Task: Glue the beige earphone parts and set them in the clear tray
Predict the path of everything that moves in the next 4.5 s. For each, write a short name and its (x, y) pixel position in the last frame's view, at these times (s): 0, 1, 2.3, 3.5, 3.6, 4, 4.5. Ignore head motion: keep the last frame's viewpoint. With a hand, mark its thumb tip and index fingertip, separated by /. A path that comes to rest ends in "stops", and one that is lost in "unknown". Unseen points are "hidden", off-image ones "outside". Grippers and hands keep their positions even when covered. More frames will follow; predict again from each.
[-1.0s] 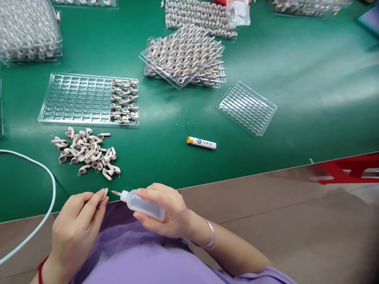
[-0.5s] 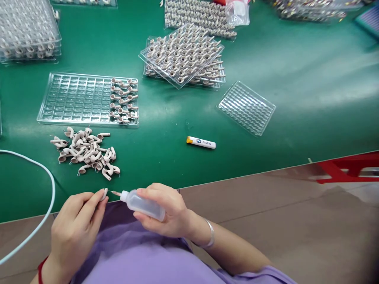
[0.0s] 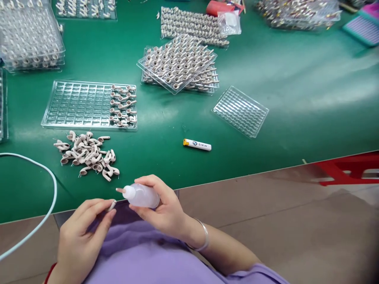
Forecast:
translucent glue bottle: (142, 196) (128, 221) (159, 233) (172, 187) (178, 186) (191, 186) (169, 176)
beige earphone part: (112, 206) (119, 205) (124, 209) (106, 128) (103, 117) (105, 119) (106, 123)
left hand: (112, 213)/(114, 204) (122, 207)/(124, 208) (122, 213)/(126, 210) (105, 128)/(108, 129) (101, 117)/(105, 120) (100, 118)/(102, 121) (102, 136)/(103, 134)
right hand: (132, 206)/(135, 187) (133, 209)/(128, 209) (136, 249)/(142, 217) (162, 187)/(168, 179) (164, 188)/(172, 180) (172, 186)/(180, 177) (153, 183)/(161, 171)

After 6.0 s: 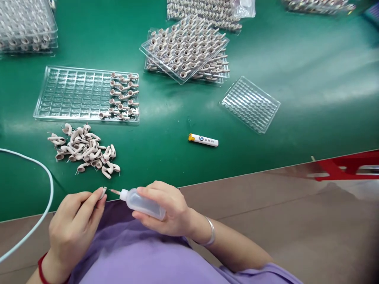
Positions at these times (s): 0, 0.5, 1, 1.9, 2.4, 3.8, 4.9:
translucent glue bottle: (144, 204) (142, 204) (149, 199) (126, 223) (126, 222) (169, 182) (169, 183)
beige earphone part: (103, 192) (104, 192) (105, 196) (115, 205) (115, 204) (93, 105) (103, 110)
left hand: (99, 200)/(103, 189) (99, 199)/(104, 188) (99, 207)/(104, 194) (117, 209)/(122, 209) (118, 209)/(121, 205) (93, 102)/(92, 104) (111, 155)/(103, 154)
right hand: (137, 214)/(136, 193) (135, 213)/(134, 193) (139, 214)/(142, 185) (129, 209)/(124, 210) (130, 208)/(124, 209) (151, 185)/(161, 178) (151, 185)/(161, 178)

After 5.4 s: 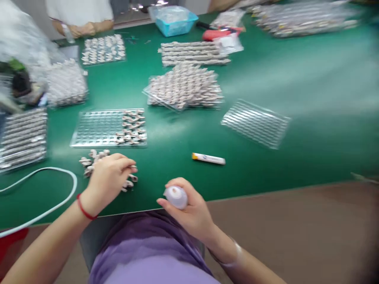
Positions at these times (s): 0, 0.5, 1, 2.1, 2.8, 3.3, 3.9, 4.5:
translucent glue bottle: (176, 196) hidden hidden (152, 221) (153, 222) (147, 233) (142, 235) (141, 233)
beige earphone part: (134, 167) (125, 194) (115, 225) (120, 211) (120, 211) (130, 222) (132, 219) (132, 218)
left hand: (136, 167)/(139, 168) (147, 219)/(148, 209) (116, 226)/(123, 224) (121, 215)/(121, 208) (121, 215)/(122, 208) (132, 226)/(134, 223) (134, 221)/(138, 224) (134, 219)/(136, 219)

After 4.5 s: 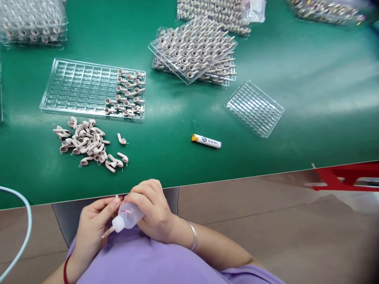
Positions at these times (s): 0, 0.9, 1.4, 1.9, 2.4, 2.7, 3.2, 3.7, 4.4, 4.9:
translucent glue bottle: (127, 216) (145, 124) (160, 131) (177, 141) (159, 151) (155, 163) (150, 195) stops
clear plastic tray: (95, 90) (95, 90) (105, 91) (108, 92) stops
beige earphone part: (117, 200) (96, 93) (122, 91) (127, 95) stops
beige earphone part: (121, 140) (121, 140) (121, 140) (120, 137) (135, 152) (131, 170) (108, 184) (109, 183) (109, 183) (108, 197)
left hand: (120, 200)/(121, 200) (93, 91)/(99, 94) (118, 90)/(122, 94) (123, 129)/(108, 137) (136, 153)/(134, 152) (132, 177)/(134, 172) (102, 190)/(107, 180) (104, 190)/(109, 181) (104, 189)/(109, 181) (109, 203)/(112, 193)
right hand: (132, 201)/(125, 202) (139, 135)/(137, 119) (151, 140)/(151, 123) (160, 148)/(166, 138) (143, 159)/(150, 147) (139, 177)/(146, 158) (144, 206)/(145, 185) (144, 206)/(143, 185) (144, 206)/(143, 186) (143, 210)/(144, 180)

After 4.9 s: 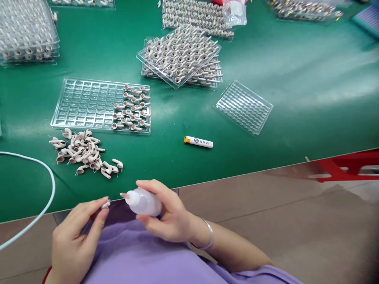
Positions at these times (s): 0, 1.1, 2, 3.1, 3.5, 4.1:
translucent glue bottle: (144, 202) (126, 221) (174, 168) (174, 166) (170, 164) (140, 73)
beige earphone part: (106, 204) (115, 206) (114, 96) (120, 99) stops
beige earphone part: hidden hidden hidden hidden (111, 155) (95, 196)
left hand: (106, 211)/(109, 201) (117, 207)/(120, 206) (112, 101)/(114, 99) (125, 162)/(108, 163) (111, 156)/(106, 163) (93, 205)/(97, 198)
right hand: (139, 216)/(137, 186) (130, 210)/(122, 206) (151, 174)/(163, 159) (152, 172)/(164, 158) (150, 173)/(159, 156) (124, 80)/(135, 80)

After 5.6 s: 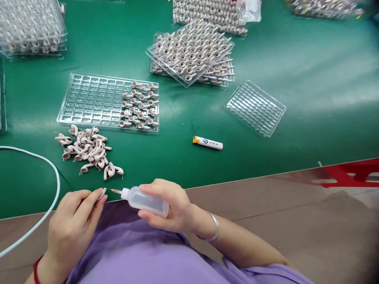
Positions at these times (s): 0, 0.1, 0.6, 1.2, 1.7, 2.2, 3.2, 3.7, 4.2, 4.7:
translucent glue bottle: (146, 200) (146, 202) (143, 202) (151, 198) (129, 227) (128, 227) (180, 176) (182, 175) (182, 174) (177, 175)
beige earphone part: (103, 192) (103, 193) (104, 193) (103, 198) (116, 209) (117, 205) (130, 129) (129, 76) (129, 81) (129, 81)
left hand: (100, 199)/(104, 190) (100, 199)/(103, 190) (100, 200)/(104, 190) (99, 207)/(102, 197) (121, 212)/(123, 213) (125, 208)/(125, 208) (129, 136)/(123, 134) (122, 80)/(125, 83) unknown
right hand: (140, 215)/(138, 192) (140, 215)/(137, 192) (137, 215)/(134, 191) (145, 215)/(143, 185) (130, 211)/(124, 212) (130, 209)/(125, 211) (157, 180)/(167, 173) (160, 179)/(170, 171) (159, 178)/(169, 171) (155, 178)/(163, 172)

